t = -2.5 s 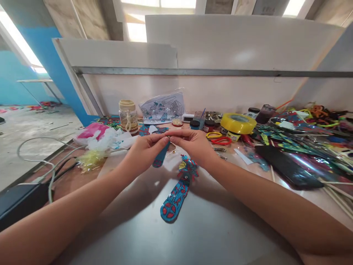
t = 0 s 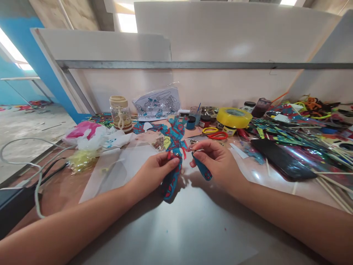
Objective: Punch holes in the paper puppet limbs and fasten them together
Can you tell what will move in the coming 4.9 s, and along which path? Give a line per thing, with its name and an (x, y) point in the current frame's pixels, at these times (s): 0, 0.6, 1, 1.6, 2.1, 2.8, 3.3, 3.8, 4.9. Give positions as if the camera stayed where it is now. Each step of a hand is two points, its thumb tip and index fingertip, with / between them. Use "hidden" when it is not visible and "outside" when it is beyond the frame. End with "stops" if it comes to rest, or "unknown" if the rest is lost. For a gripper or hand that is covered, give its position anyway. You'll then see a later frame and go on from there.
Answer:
long blue puppet limb with red tip: (202, 167) (197, 174) (196, 176) (198, 177) (196, 179) hidden hidden hidden hidden
left hand: (182, 160)/(179, 164) (181, 156)/(180, 162) (180, 161)/(178, 163) (181, 164)/(180, 166) (184, 168)/(178, 170) (181, 159)/(182, 162) (183, 162)/(181, 163) stops
right hand: (192, 152)/(194, 151) (186, 157)/(188, 158) (186, 163)/(187, 164) (186, 162)/(184, 161) (186, 163)/(185, 163) (184, 164)/(181, 161) (184, 165)/(180, 164) (181, 165)/(187, 167) (184, 163)/(185, 165)

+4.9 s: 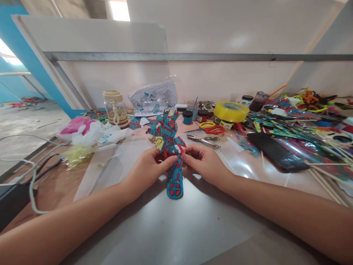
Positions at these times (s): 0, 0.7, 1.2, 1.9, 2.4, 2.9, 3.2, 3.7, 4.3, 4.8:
blue and red paper puppet body: (172, 152) (168, 154) (169, 153) (169, 152) (169, 152) (170, 153) (172, 153) (170, 162) (171, 213) (178, 214)
left hand: (179, 157)/(177, 156) (177, 155)/(174, 158) (177, 154)/(174, 157) (175, 152)/(173, 157) (175, 153)/(173, 157) (176, 154)/(176, 158) (178, 156)/(176, 157) (177, 159)/(178, 163) (177, 183)/(183, 179) (175, 174)/(181, 172)
right hand: (179, 156)/(180, 158) (183, 156)/(180, 158) (183, 155)/(180, 158) (179, 154)/(182, 156) (178, 157)/(181, 160) (178, 156)/(183, 159) (178, 157)/(184, 160) (181, 159)/(177, 162) (189, 173)/(180, 173) (191, 167)/(189, 175)

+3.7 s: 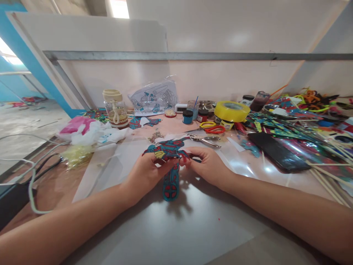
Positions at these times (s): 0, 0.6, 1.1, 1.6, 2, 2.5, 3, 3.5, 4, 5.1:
blue and red paper puppet body: (170, 162) (172, 215) (179, 216) (183, 217) (178, 221) (181, 216) (182, 168) (180, 172) stops
long blue puppet limb with red tip: hidden hidden hidden hidden hidden hidden (208, 167) (195, 174) stops
bent blue and red puppet piece: (142, 123) (142, 123) (142, 123) (142, 123) (142, 123) (142, 123) (142, 123) (142, 123) (142, 123) (155, 118)
left hand: (178, 159)/(179, 164) (177, 184)/(184, 179) (175, 175)/(182, 172) (176, 180)/(181, 174) (177, 184)/(183, 175) (174, 173)/(178, 177) (168, 155)/(157, 167) (136, 121)/(136, 120) unknown
right hand: (181, 159)/(177, 162) (189, 173)/(180, 174) (191, 167)/(190, 176) (194, 179)/(187, 186) (194, 183)/(187, 189) (191, 173)/(185, 179) (182, 158)/(186, 165) (185, 146)/(189, 155) (185, 147)/(187, 155) (185, 149)/(185, 156)

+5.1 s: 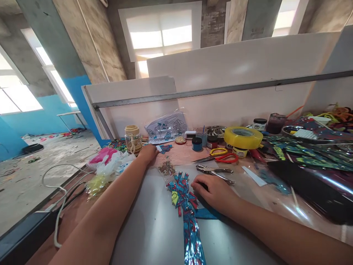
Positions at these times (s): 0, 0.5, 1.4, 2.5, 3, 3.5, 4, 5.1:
small blue puppet limb: hidden hidden hidden hidden hidden (156, 120) (173, 159) (177, 196)
bent blue and red puppet piece: (165, 148) (165, 149) (162, 146) hidden (170, 150) (156, 153) stops
white-backed puppet piece: (159, 148) hidden hidden hidden hidden (173, 155) stops
left hand: (159, 152)/(158, 148) (161, 152)/(161, 147) (161, 141)/(160, 138) unknown
right hand: (192, 183)/(193, 190) (192, 183)/(193, 191) (192, 184)/(193, 192) (191, 185)/(193, 193) (191, 186)/(193, 193) (201, 161)/(201, 168) (196, 166)/(194, 167) (190, 182)/(192, 193)

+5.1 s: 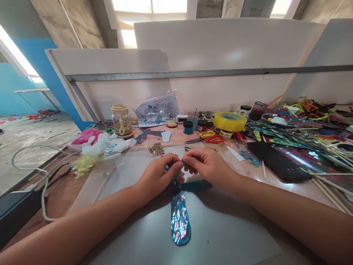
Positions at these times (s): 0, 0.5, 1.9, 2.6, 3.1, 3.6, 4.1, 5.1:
small blue puppet limb: (171, 168) (174, 157) (172, 155) (173, 160) (174, 159) (174, 160) (175, 159) (172, 155)
metal hole punch pliers: (189, 148) (196, 150) (187, 155) (188, 158) (189, 158) (189, 158) (189, 159) (187, 153)
left hand: (182, 163)/(182, 169) (173, 153)/(174, 159) (170, 154)/(172, 158) (172, 160)/(172, 168) (173, 161)/(174, 165) (173, 161)/(174, 167) (174, 161)/(174, 167) (172, 154)/(174, 163)
right hand: (184, 155)/(184, 165) (203, 157)/(201, 150) (185, 160)/(185, 154) (183, 164)/(187, 159) (183, 164)/(188, 160) (183, 164)/(187, 161) (191, 163)/(192, 165) (185, 159)/(190, 157)

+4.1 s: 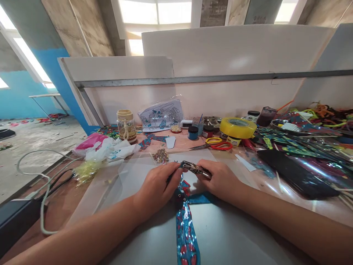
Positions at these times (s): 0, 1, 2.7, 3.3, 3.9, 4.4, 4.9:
small blue puppet limb: (181, 169) (178, 164) (162, 155) stops
metal hole punch pliers: (196, 169) (194, 163) (219, 167) stops
left hand: (180, 171)/(180, 178) (178, 164)/(180, 173) (166, 157)/(163, 162) (168, 160)/(166, 162) (169, 159)/(165, 164) (167, 158)/(164, 163) (166, 157)/(167, 158)
right hand: (198, 173)/(199, 176) (191, 169)/(197, 166) (205, 201)/(209, 207) (173, 160)/(174, 161) (172, 162)/(169, 162) (173, 162)/(172, 162) (171, 154)/(171, 156)

